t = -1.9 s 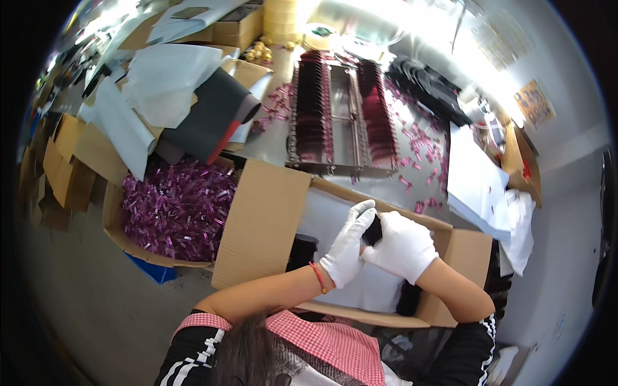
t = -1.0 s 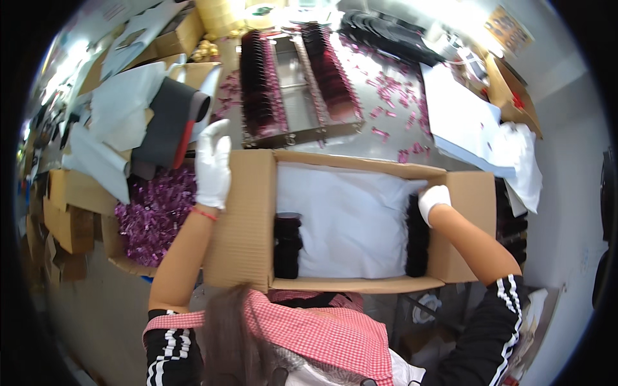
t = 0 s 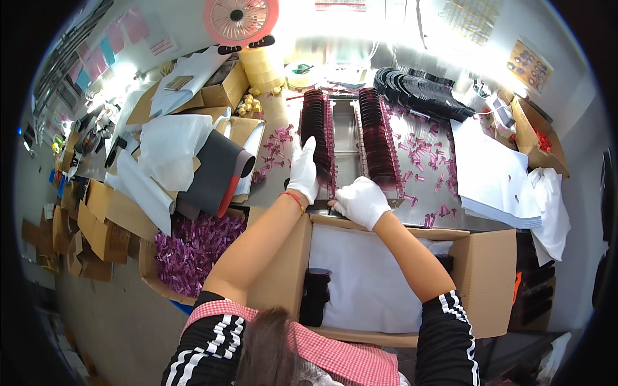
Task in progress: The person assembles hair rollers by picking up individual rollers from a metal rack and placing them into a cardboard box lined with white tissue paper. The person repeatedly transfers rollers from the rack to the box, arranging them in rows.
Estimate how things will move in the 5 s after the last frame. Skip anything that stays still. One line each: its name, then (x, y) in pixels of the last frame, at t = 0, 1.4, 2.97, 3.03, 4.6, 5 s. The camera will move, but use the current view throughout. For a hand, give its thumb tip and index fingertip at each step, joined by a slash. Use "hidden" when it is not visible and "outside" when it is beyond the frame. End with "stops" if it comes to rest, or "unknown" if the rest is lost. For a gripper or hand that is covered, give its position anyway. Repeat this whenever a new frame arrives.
stack of dark purple lenses: (316, 138) (367, 156) (366, 155) (370, 154) (239, 212) (195, 267)
metal rack: (346, 150) (384, 159) (391, 155) (392, 153) (379, 159) (379, 159)
left hand: (308, 139)/(299, 135) (369, 97)/(339, 83) (377, 92)/(374, 93) (373, 96)/(372, 94) (256, 216)/(251, 210) (208, 266)/(203, 261)
right hand: (331, 204)/(348, 203) (374, 217)/(388, 214) (380, 214)/(398, 200) (376, 210)/(396, 190) (375, 143)/(375, 140) (368, 128)/(377, 123)

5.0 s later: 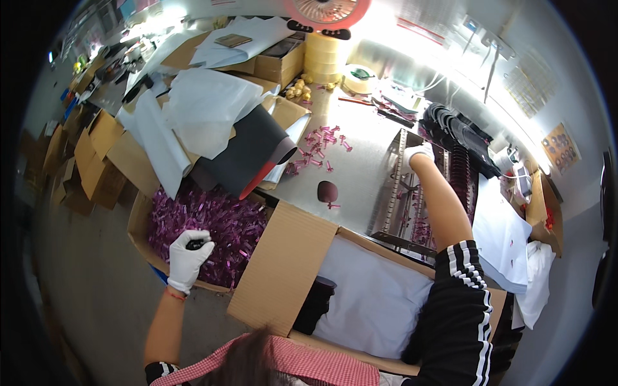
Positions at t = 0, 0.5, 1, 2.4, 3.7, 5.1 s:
stack of dark purple lenses: (196, 244) (278, 253) (251, 257) (204, 256) (277, 276) (325, 277)
left hand: (210, 246)/(206, 240) (269, 237)/(285, 219) (236, 248)/(253, 228) (220, 263)/(167, 221) (285, 293)/(292, 269) (442, 234)/(442, 245)
right hand: (404, 154)/(413, 152) (314, 260)/(313, 223) (338, 204)/(339, 177) (192, 253)/(195, 239) (345, 232)/(337, 229) (407, 266)/(415, 254)

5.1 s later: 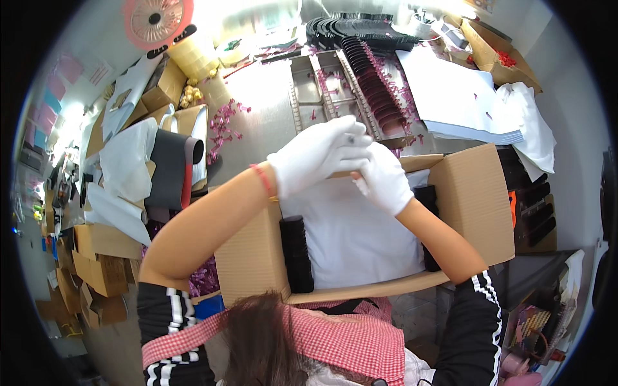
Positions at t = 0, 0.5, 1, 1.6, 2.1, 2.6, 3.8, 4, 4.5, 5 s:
stack of dark purple lenses: (375, 89) (375, 89) (359, 86) (362, 96) (355, 107) (346, 115) (359, 113) (357, 130) (203, 181) (174, 274)
metal rack: (333, 95) (331, 103) (305, 110) (309, 101) (307, 108) (304, 114) stops
few purple lenses: hidden hidden hidden hidden hidden hidden hidden (357, 101) (357, 101) (356, 86)
left hand: (353, 123)/(369, 134) (375, 105)/(355, 118) (365, 86)/(346, 82) (370, 64)/(332, 54) (361, 44)/(337, 35) (360, 50)/(356, 50) (360, 110)/(367, 107) (353, 147)/(365, 136) (219, 184)/(217, 183) (166, 257)/(165, 248)
right hand: (358, 176)/(355, 159) (367, 110)/(337, 118) (293, 155)/(290, 139) (298, 162)/(293, 160) (304, 169)/(300, 166) (303, 171)/(304, 170) (355, 140)/(382, 109) (343, 146)/(372, 110) (367, 119)/(376, 101) (357, 104)/(358, 103)

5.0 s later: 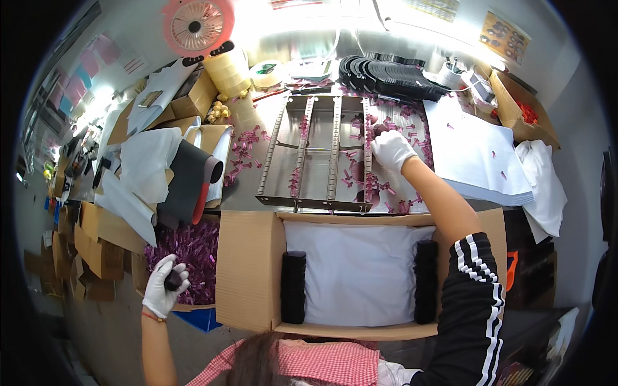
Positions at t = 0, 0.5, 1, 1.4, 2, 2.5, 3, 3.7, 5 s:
stack of dark purple lenses: (174, 279) (315, 236) (319, 246) (300, 259) (299, 257) (299, 256) (281, 268) stops
metal rack: (319, 151) (319, 151) (319, 151) (319, 151) (319, 151) (322, 147) (309, 118) (181, 180) (115, 248)
few purple lenses: (380, 132) (369, 192) (357, 239) hidden hidden hidden hidden hidden hidden
thin metal rods: hidden hidden hidden hidden hidden hidden hidden (216, 213) (515, 160)
left hand: (170, 262)/(170, 253) (331, 237)/(323, 218) (349, 261)/(344, 227) (330, 265)/(326, 237) (316, 250)/(317, 233) (321, 248)/(311, 244) (306, 211)/(296, 191) (157, 219)/(122, 177) (114, 264)/(117, 220)
right hand: (378, 150)/(379, 149) (374, 199)/(371, 202) (362, 239)/(368, 246) (323, 251)/(326, 230) (237, 221)/(223, 201) (313, 203)/(316, 186) (315, 125)/(335, 117) (269, 223)/(293, 228) (567, 178)/(563, 181)

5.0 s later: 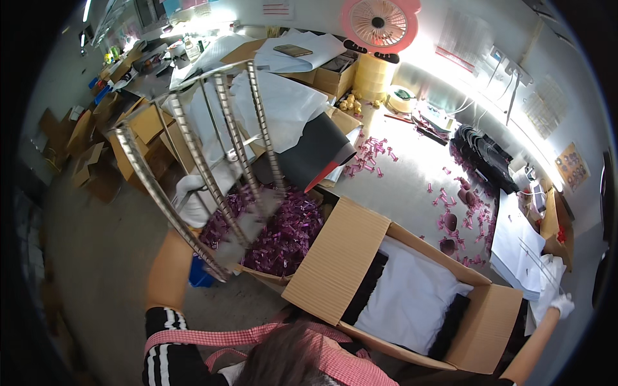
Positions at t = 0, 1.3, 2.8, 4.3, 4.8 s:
metal rack: (203, 164) (387, 240) outside hidden hidden
metal rack with rows of lenses: hidden hidden hidden outside (484, 214)
left hand: (206, 181)/(229, 138) (377, 246)/(437, 214) outside outside (513, 142)/(524, 180)
right hand: (570, 294)/(566, 295) (429, 324)/(449, 296) outside outside (538, 298)/(527, 235)

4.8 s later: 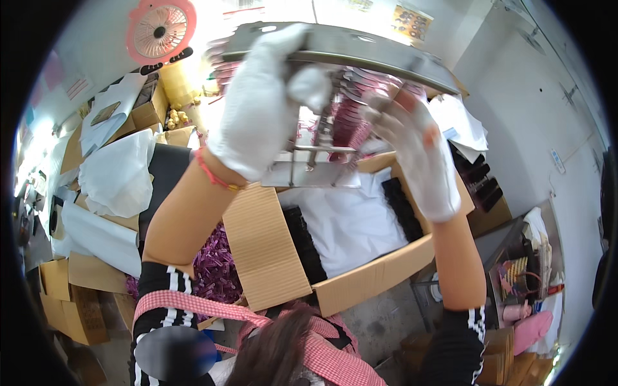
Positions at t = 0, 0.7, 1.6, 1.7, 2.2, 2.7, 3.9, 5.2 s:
metal rack with rows of lenses: (328, 106) (245, 90) (250, 120) stops
single purple lens: (335, 157) (335, 157) (332, 158) (335, 155) (327, 152) (340, 141) (324, 139) (335, 135)
single purple lens: (320, 138) (320, 138) (320, 138) (320, 138) (320, 141) (351, 127) (328, 151) (341, 148)
single purple lens: hidden hidden (324, 107) (324, 107) (324, 107) (324, 107) (332, 132) (340, 145)
single purple lens: hidden hidden (315, 110) (315, 110) (315, 110) (315, 110) (315, 110) (344, 154)
left hand: (296, 26)/(331, 46) (201, 90)/(215, 89) (311, 169)/(316, 166) (318, 167)/(321, 166) (318, 148)/(329, 146) (325, 133)/(342, 137) (313, 132)/(330, 134) (327, 129)/(347, 136)
right hand: (440, 121)/(385, 90) (295, 67)/(277, 72) (333, 170)/(335, 155) (335, 165)/(337, 154) (323, 146)/(320, 134) (348, 116)/(343, 120) (326, 130)/(320, 127) (317, 106)/(315, 98)

